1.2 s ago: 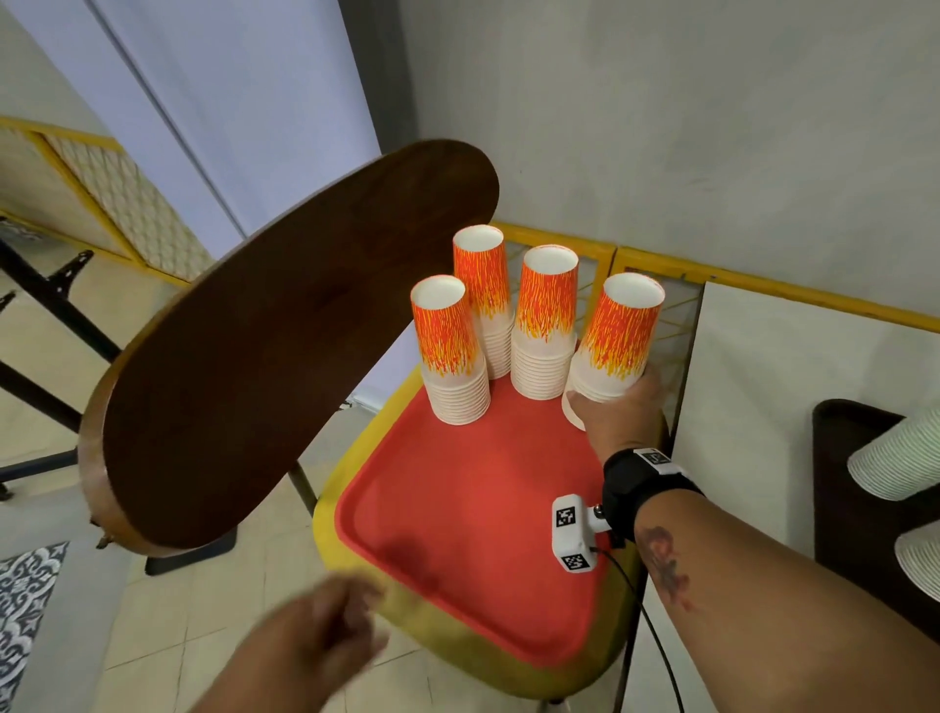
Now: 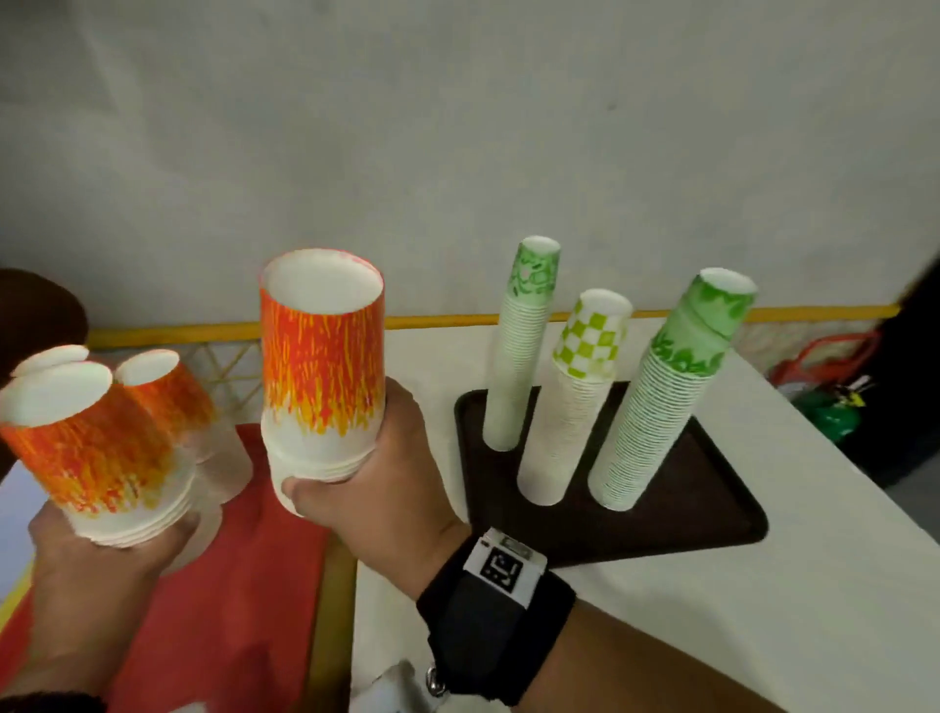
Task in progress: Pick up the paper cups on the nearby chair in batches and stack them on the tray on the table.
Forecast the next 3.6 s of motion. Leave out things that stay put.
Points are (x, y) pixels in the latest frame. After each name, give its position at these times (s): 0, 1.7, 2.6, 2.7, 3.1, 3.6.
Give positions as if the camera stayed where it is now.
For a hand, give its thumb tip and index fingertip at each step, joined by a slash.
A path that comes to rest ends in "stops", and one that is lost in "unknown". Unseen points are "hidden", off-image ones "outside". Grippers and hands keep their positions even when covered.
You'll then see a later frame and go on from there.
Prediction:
orange flame paper cup stack: (323, 382) (713, 386) (671, 398) (671, 398) hidden hidden
orange flame paper cup stack: (110, 468) (747, 243) (693, 325) (693, 325) hidden hidden
left hand: (181, 499)/(159, 471) (801, 292)/(764, 264) unknown
right hand: (280, 487)/(342, 390) (709, 390)/(687, 381) unknown

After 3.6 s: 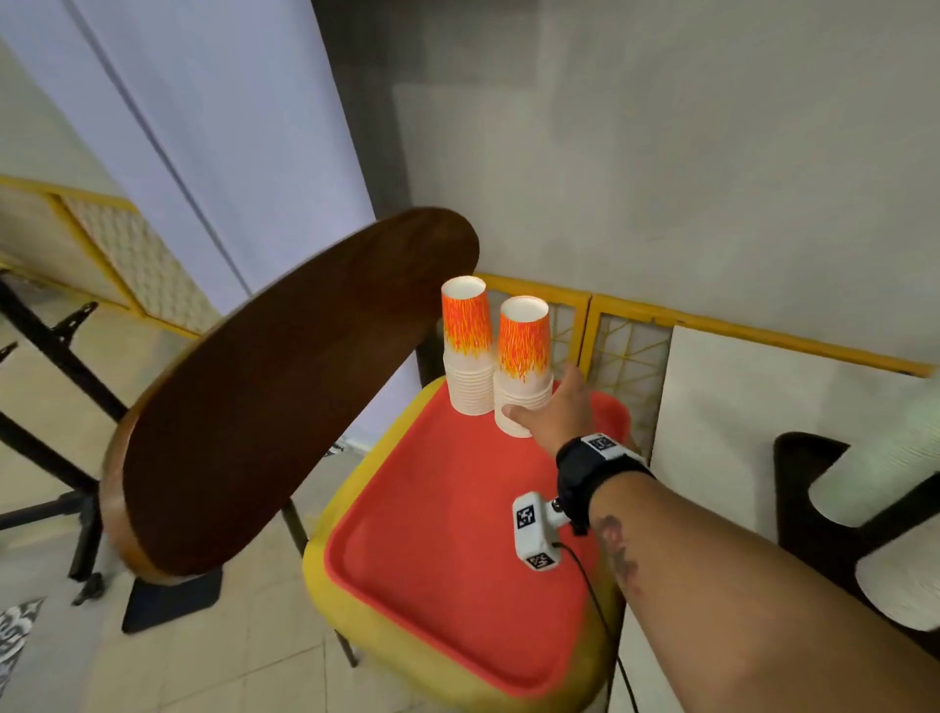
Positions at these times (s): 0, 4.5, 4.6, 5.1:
orange flame paper cup stack: (468, 344) outside outside outside

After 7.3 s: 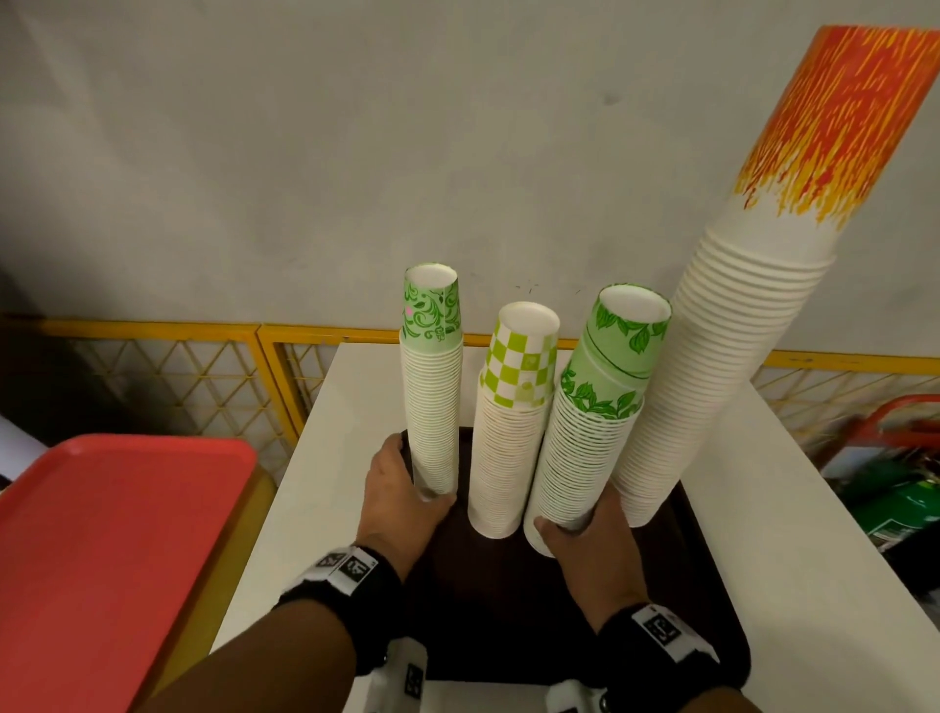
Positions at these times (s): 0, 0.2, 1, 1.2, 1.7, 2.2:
green checkered paper cup stack: (511, 423) (511, 423) (511, 423) (511, 423) (509, 412) (490, 366)
green swirl paper cup stack: (432, 382) (432, 380) (418, 352) stops
left hand: (460, 494)/(411, 439) (460, 484)/(421, 433) (445, 451)/(405, 417) (431, 478)/(396, 453) (527, 506)/(491, 455) (511, 453)/(476, 428)

